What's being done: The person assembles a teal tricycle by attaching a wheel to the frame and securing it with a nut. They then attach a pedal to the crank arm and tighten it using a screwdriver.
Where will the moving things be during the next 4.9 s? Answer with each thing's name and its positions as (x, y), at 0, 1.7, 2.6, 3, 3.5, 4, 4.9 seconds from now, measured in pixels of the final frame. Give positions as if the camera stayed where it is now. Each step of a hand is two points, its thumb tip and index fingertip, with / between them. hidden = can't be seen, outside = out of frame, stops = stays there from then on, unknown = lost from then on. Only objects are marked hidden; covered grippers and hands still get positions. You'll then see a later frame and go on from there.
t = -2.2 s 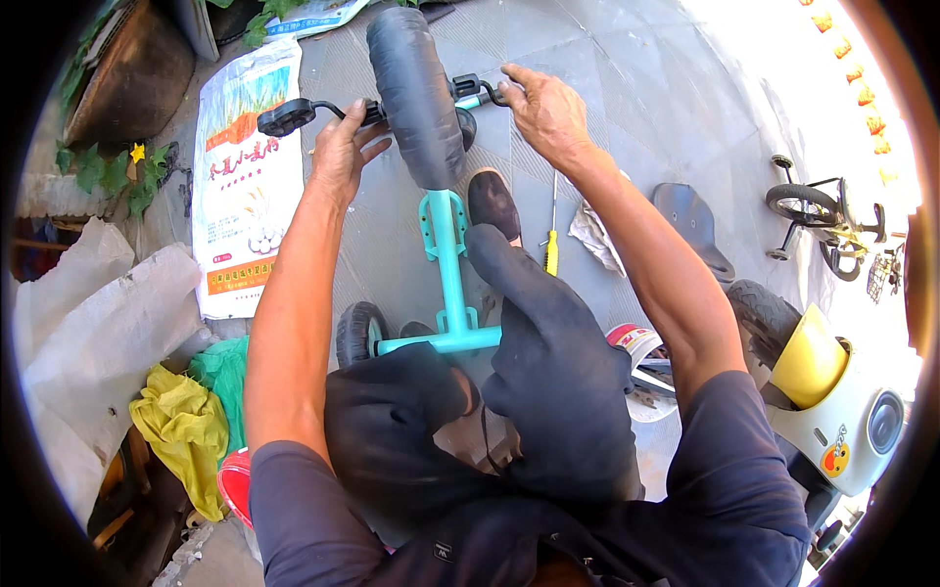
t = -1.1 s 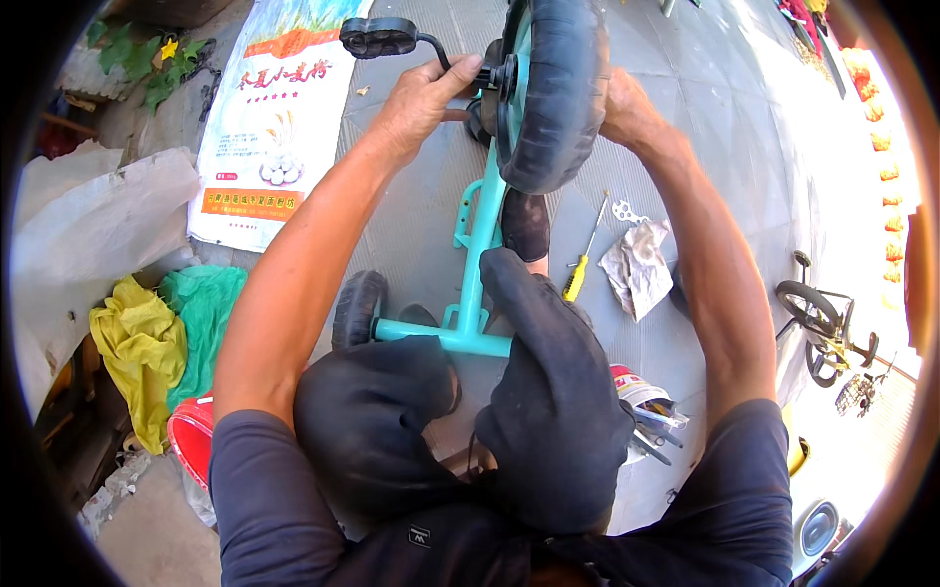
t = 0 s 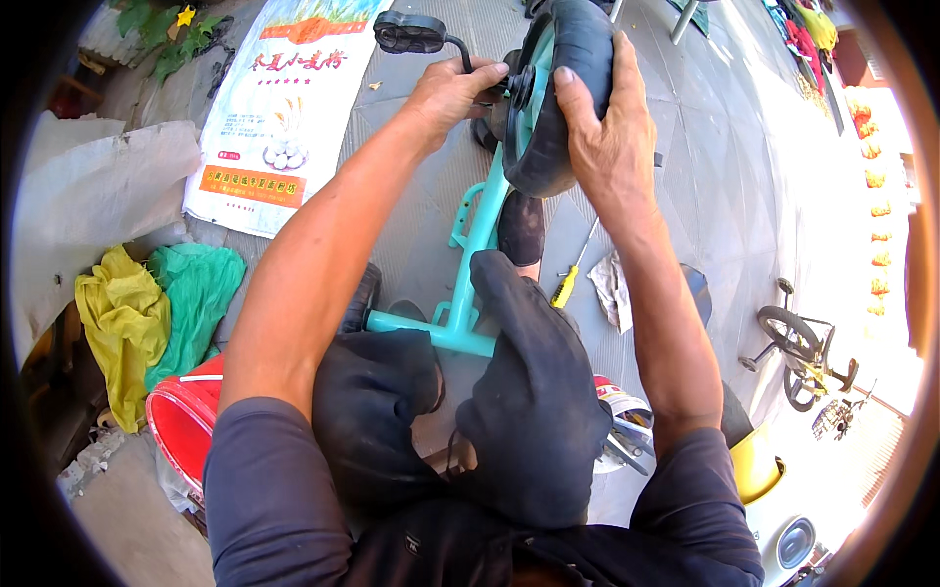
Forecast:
teal tricycle: (496, 179) (481, 218) (479, 178) (484, 178) (487, 175) (483, 172) (493, 175)
left hand: (501, 69)/(498, 73) (523, 132)/(524, 130) (495, 77)/(504, 48) (514, 95)/(518, 60) (516, 99)/(527, 55) (524, 90)/(526, 60) (491, 85)/(492, 57)
right hand: (563, 81)/(616, 45) (609, 148)/(585, 150) (542, 196)/(566, 158) (577, 152)/(574, 151) (539, 170)/(572, 143) (596, 60)/(598, 91) (647, 113)/(626, 115)

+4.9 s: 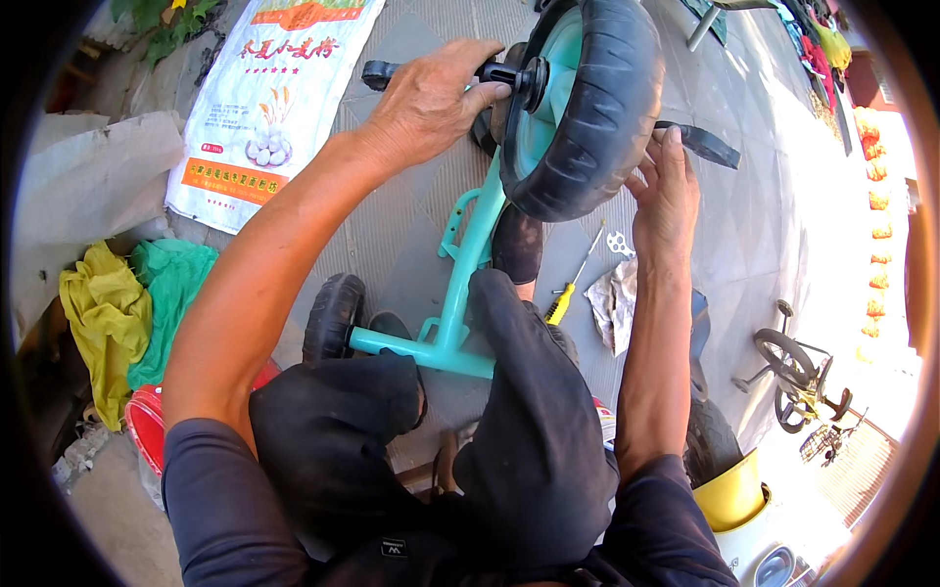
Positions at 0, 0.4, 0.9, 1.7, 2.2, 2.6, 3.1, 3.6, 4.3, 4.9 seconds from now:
teal tricycle: (492, 194) (504, 198) (510, 236) (513, 228) (492, 191) (492, 191) (483, 189) (489, 187) (486, 193) (482, 191)
yellow-handled screwdriver: (570, 286) (570, 286) (570, 286) (570, 286) (570, 286) (574, 288) (572, 310) (753, 293) (594, 34) (562, 24)
left hand: (498, 84)/(501, 52) (499, 79)/(495, 59) (394, 105)/(420, 59) (398, 41)/outside (420, 99)/(404, 55) (468, 154)/(459, 134) (489, 40)/(490, 56) (491, 47)/(491, 63) (496, 52)/(499, 57) (496, 55)/(496, 59)
right hand: (676, 132)/(648, 130) (668, 95)/(629, 90) (659, 156)/(696, 132) (586, 144)/(612, 161) (665, 216)/(657, 230) (556, 286)/(574, 289) (571, 293)/(572, 298) (787, 281)/(756, 268) outside/(576, 10) (551, 7)/(542, 9)

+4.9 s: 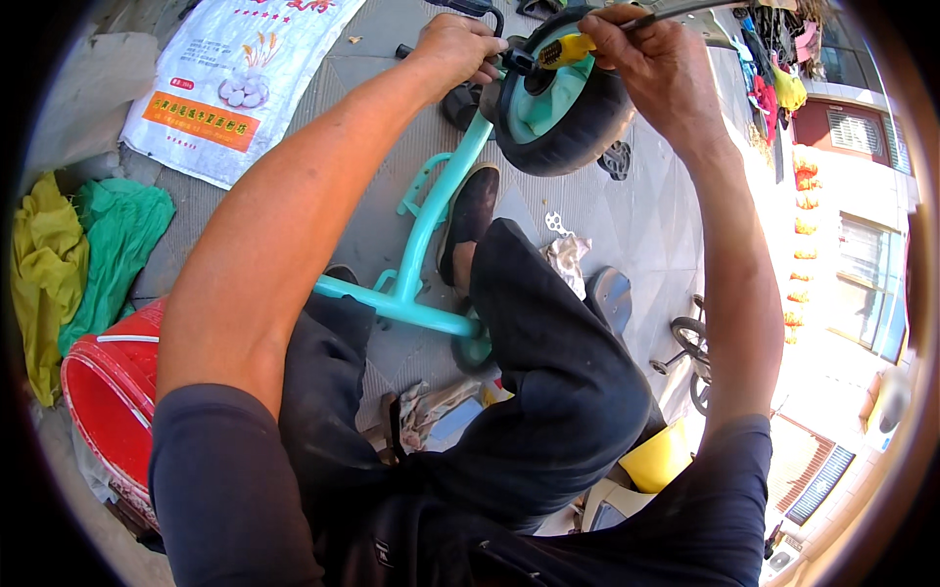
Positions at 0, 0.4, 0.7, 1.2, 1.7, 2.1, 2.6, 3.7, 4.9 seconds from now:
teal tricycle: (468, 150) (467, 149) (467, 151) (473, 149) (466, 151) (475, 154) (539, 134) (536, 135) (519, 194)
yellow-handled screwdriver: (605, 38) (605, 15) (591, 33) (593, 58) (575, 59) (711, 35) (684, 48) (613, 35) (548, 324)
left hand: (507, 42)/(502, 45) (506, 41)/(502, 46) (509, 42)/(504, 47) (505, 42)/(503, 48) (503, 41)/(500, 46) (514, 74)/(519, 83) (535, 80)/(537, 84) (529, 114)/(525, 89) (517, 172)/(511, 141)
right hand: (595, 24)/(582, 22) (591, 26)/(579, 8) (583, 40)/(569, 26) (595, 51)/(584, 37) (579, 63)/(570, 52) (723, 28)/(692, 20) (697, 40)/(665, 27) (591, 8)/(595, 21) (587, 228)/(582, 229)

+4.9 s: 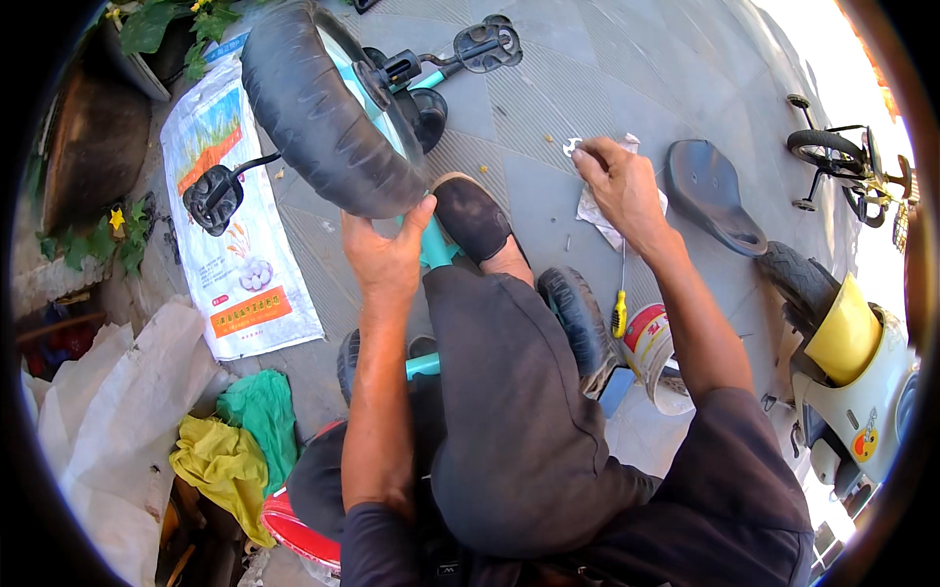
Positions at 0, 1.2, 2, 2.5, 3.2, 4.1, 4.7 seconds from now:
teal tricycle: (429, 235) (425, 225) (418, 211) (415, 197) (434, 212) (380, 216) (341, 186)
left hand: (427, 200)/(395, 180) (459, 257)/(433, 249) (441, 243)/(422, 233) (332, 317)/(308, 301) (353, 352)/(320, 345) (284, 334)/(252, 322) (210, 281)/(182, 261)
right hand: (578, 159)/(582, 157) (468, 204)/(468, 206) (525, 236)/(529, 235) (572, 281)/(578, 273) (609, 306)/(612, 297) (384, 43)/(342, 37) (335, 27)/(313, 22)

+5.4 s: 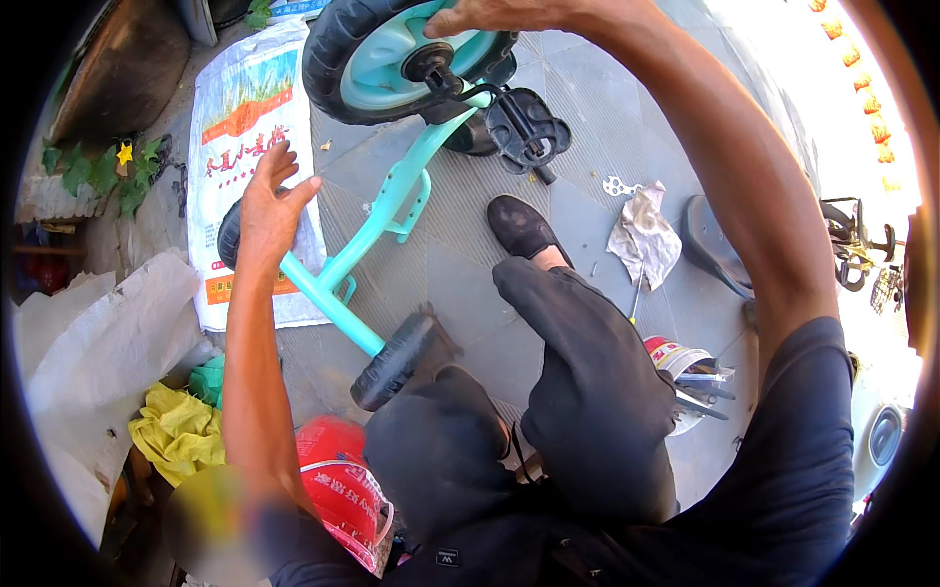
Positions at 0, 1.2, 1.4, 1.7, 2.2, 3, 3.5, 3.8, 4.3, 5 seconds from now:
teal tricycle: (416, 158) (469, 125) (468, 126) (478, 104) (449, 118) (480, 167) (513, 162) (515, 162) (511, 161) (500, 165)
small metal bolt: hidden hidden hidden hidden hidden hidden (605, 271) (605, 271) (601, 271) (567, 162)
left hand: (335, 167)/(306, 131) (431, 78)/(451, 94) (425, 80)/(449, 92) (432, 76)/(460, 88) (431, 90)/(459, 99) (472, 138)/(490, 150) (451, 142)/(469, 164) (441, 142)/(458, 161) (436, 142)/(456, 162) (462, 145)/(482, 170)
right hand: (471, 0)/outside (535, 152)/(523, 165) (545, 131)/(517, 152) (586, 113)/(495, 132) (482, 128)/(486, 102) (506, 180)/(512, 150) (626, 254)/(625, 254) (622, 297)/(623, 297) (592, 279)/(602, 283) (574, 170)/(564, 170)

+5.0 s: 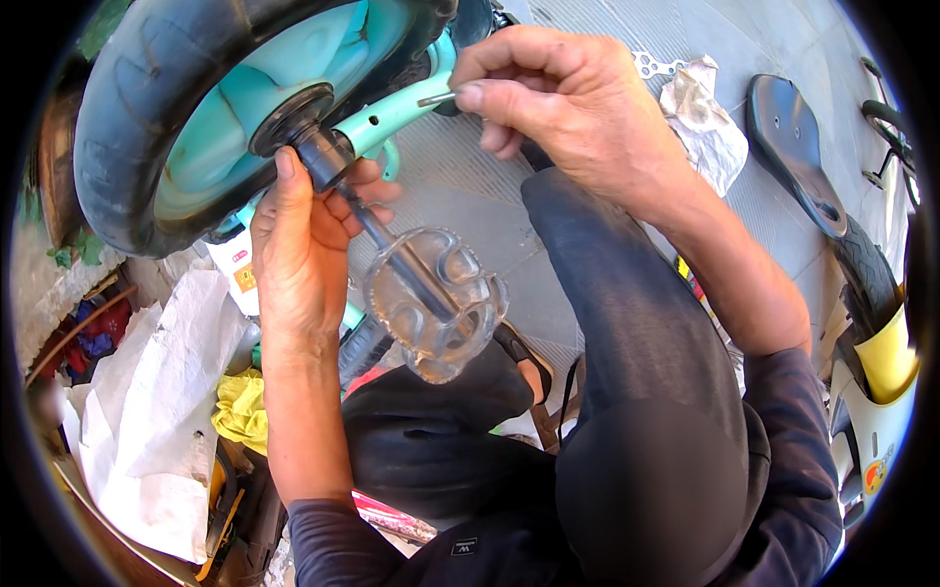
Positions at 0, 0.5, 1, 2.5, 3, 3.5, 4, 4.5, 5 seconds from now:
teal tricycle: (385, 117) (356, 136) (348, 141) (365, 135) (390, 120) (391, 116) stops
small metal bolt: (436, 98) (375, 119) hidden (376, 123) stops
small metal nut: hidden hidden hidden hidden hidden hidden hidden (549, 136) (512, 148)
left hand: (276, 156)/(343, 150) (281, 154)/(348, 150) (283, 151)/(348, 143) (296, 164)/(362, 131) (338, 155)/(357, 147) (339, 156)/(369, 149) (337, 156)/(367, 140) (486, 176)/(494, 170) (508, 161)/(504, 136)
right hand: (477, 94)/(469, 95) (407, 132)/(372, 64) (380, 117)/(393, 105) (411, 133)/(400, 110) (520, 114)/(504, 95) (636, 165)/(638, 156) (611, 149)/(614, 139) (565, 126)/(550, 129) (531, 136)/(524, 155)

